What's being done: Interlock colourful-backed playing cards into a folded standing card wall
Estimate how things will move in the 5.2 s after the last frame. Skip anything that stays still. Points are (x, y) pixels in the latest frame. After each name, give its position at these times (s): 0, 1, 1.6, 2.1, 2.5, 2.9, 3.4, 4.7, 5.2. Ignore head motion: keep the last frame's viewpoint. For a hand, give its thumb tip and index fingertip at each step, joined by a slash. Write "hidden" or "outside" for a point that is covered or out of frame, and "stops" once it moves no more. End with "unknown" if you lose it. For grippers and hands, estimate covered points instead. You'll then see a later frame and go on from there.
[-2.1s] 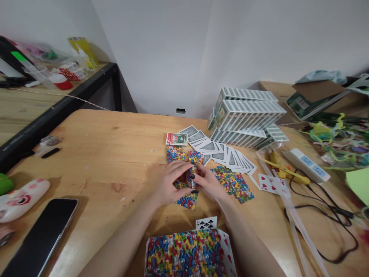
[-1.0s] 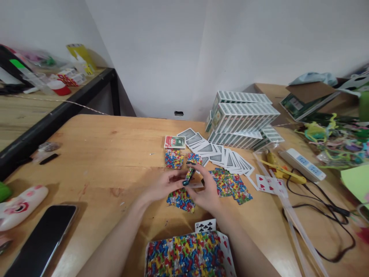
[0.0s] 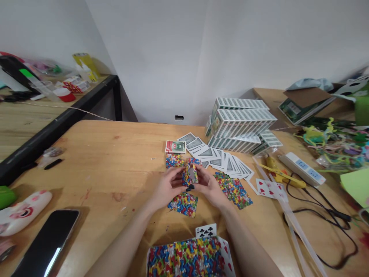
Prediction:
folded colourful card unit: (190, 175) (187, 179) stops
left hand: (188, 188)/(186, 169) (183, 188)/(186, 172) (182, 188)/(185, 171) (182, 188)/(187, 171) (182, 186)/(191, 172) (191, 191)/(194, 174) (190, 188)/(191, 171) (187, 181)/(187, 183) (187, 180)/(182, 190)
right hand: (192, 187)/(192, 165) (195, 178)/(189, 168) (193, 180)/(188, 170) (193, 180)/(188, 171) (197, 178)/(192, 175) (196, 178)/(192, 178) (194, 178)/(196, 187) (194, 175)/(194, 186) (195, 174)/(196, 187)

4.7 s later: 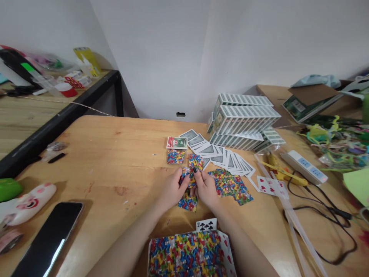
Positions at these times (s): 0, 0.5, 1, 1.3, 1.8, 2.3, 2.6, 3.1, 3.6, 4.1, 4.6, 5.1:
folded colourful card unit: (190, 179) (190, 177) (194, 175) (188, 178) (186, 175) (197, 162) (197, 162) (197, 163) (197, 163) (197, 163) (199, 164) (193, 161)
colourful-backed playing card: (187, 202) (187, 202) (187, 202) (187, 202) (187, 202) (188, 200) (187, 198) (179, 183) (188, 182) (216, 163) (221, 165) (218, 167)
left hand: (188, 177)/(188, 178) (188, 175)/(183, 185) (189, 179)/(185, 192) (186, 174)/(185, 180) (180, 171)/(180, 179) (188, 195)/(189, 184) (186, 203)/(187, 188) (176, 174)/(175, 178) (179, 177)/(179, 171) (175, 220)/(173, 228) (194, 171)/(202, 161) (191, 169)/(195, 154)
right hand: (195, 171)/(195, 181) (196, 170)/(197, 182) (201, 168)/(200, 179) (195, 172)/(195, 183) (189, 177)/(189, 182) (203, 166)/(205, 158) (203, 167)/(211, 155) (206, 166)/(202, 164) (196, 175)/(201, 183) (220, 166)/(221, 175) (227, 165)/(228, 174) (225, 167)/(225, 174)

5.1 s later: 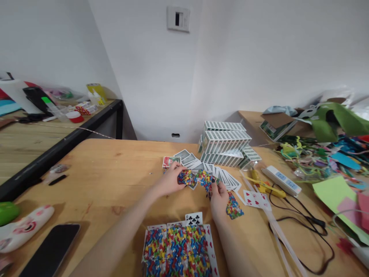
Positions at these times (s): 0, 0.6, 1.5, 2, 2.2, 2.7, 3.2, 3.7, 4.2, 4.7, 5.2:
folded colourful card unit: (187, 178) (178, 183) (174, 182) (172, 181) (172, 181) (173, 180) (174, 183) (173, 191) (174, 194) stops
colourful-backed playing card: (206, 181) (195, 184) (190, 185) (181, 182) (182, 182) (189, 182) (189, 185) (190, 193) (192, 196) (189, 198) (188, 194)
left hand: (185, 186)/(189, 171) (178, 195)/(180, 176) unknown
right hand: (214, 182)/(215, 189) (202, 184)/(203, 189) (196, 185)/(194, 193) (189, 189)/(186, 176) (187, 190)/(187, 176) (190, 191)/(195, 176) (189, 194)/(192, 177) (188, 201)/(189, 184) (189, 206)/(189, 189) (186, 208)/(187, 191) (184, 204)/(186, 186)

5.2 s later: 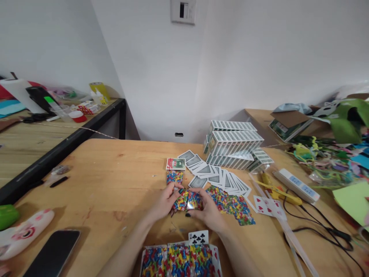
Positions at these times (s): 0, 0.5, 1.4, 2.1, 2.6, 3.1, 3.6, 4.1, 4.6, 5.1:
folded colourful card unit: (180, 200) (185, 193) (182, 196) (183, 195) (183, 192) (177, 186) (179, 192) (179, 192) (180, 192) (181, 196)
colourful-backed playing card: (195, 201) (202, 195) (200, 195) (197, 197) (198, 194) (203, 192) (201, 187) (201, 187) (199, 194) (197, 196)
left hand: (182, 192)/(183, 191) (182, 195)/(185, 193) (186, 197)/(190, 193) (180, 190)/(188, 193) (178, 190)/(185, 194) (172, 187)/(181, 187) (184, 202)/(185, 182) (184, 202)/(185, 180) (184, 201)/(186, 181) (182, 194)/(182, 185)
right hand: (190, 212)/(192, 191) (200, 197)/(201, 195) (205, 190)/(197, 193) (200, 192)/(192, 196) (204, 192)/(197, 200) (214, 186)/(215, 199) (211, 185)/(211, 184) (214, 185)/(213, 183) (207, 187)/(206, 186) (205, 190)/(203, 188)

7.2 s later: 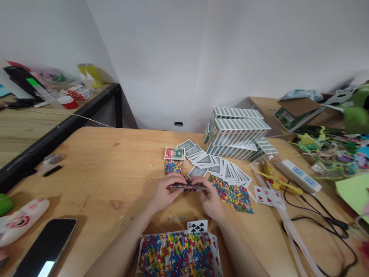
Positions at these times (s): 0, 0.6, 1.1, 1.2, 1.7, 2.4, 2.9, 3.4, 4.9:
folded colourful card unit: (180, 186) (180, 187) (176, 181) (176, 181) (179, 182) (174, 199) stops
colourful-backed playing card: (195, 187) (193, 187) (193, 185) (193, 186) (193, 184) (191, 202) stops
folded colourful card unit: (174, 166) (174, 166) (174, 166) (174, 166) (174, 166) (175, 168) (174, 167) (175, 167) (178, 173)
grey-backed playing card: (197, 172) (197, 172) (197, 172) (197, 172) (197, 172) (197, 172) (196, 174) (194, 173) (190, 175)
left hand: (184, 189)/(187, 185) (185, 187)/(189, 188) (183, 186)/(181, 175) (182, 182)/(179, 171) (181, 184)/(180, 175) (178, 177)/(180, 168) (174, 176)/(176, 166) stops
right hand: (198, 190)/(192, 185) (194, 187)/(191, 187) (194, 186)/(192, 184) (193, 185)/(193, 181) (194, 185)/(195, 178) (197, 184)/(193, 183) (194, 182)/(203, 171) (194, 182)/(202, 172) (215, 191)/(216, 182)

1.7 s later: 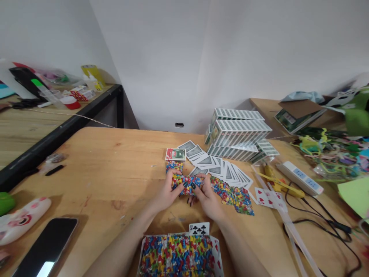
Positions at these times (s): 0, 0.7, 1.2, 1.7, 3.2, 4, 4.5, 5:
folded colourful card unit: (180, 183) (176, 200) stops
colourful-backed playing card: (194, 185) (192, 203) stops
folded colourful card unit: (175, 165) (176, 169) (175, 168) (176, 168) (178, 174) (175, 173) (177, 174) (177, 178)
colourful-backed playing card: hidden hidden hidden hidden (214, 186) (211, 179) (194, 181) (189, 187)
grey-backed playing card: (198, 172) (198, 172) (197, 175) (195, 175) (192, 176) stops
left hand: (182, 185)/(181, 176) (179, 178)/(181, 169) (174, 177)/(177, 167) (175, 177)/(177, 167) (176, 178)/(177, 168) (171, 173)/(171, 163) (172, 173)/(172, 164) (178, 178)/(177, 169)
right hand: (194, 186)/(195, 180) (197, 185)/(194, 185) (195, 183)/(204, 172) (195, 183)/(203, 173) (215, 192)/(217, 183) (213, 177)/(209, 174) (194, 186)/(193, 183) (193, 190)/(189, 192)

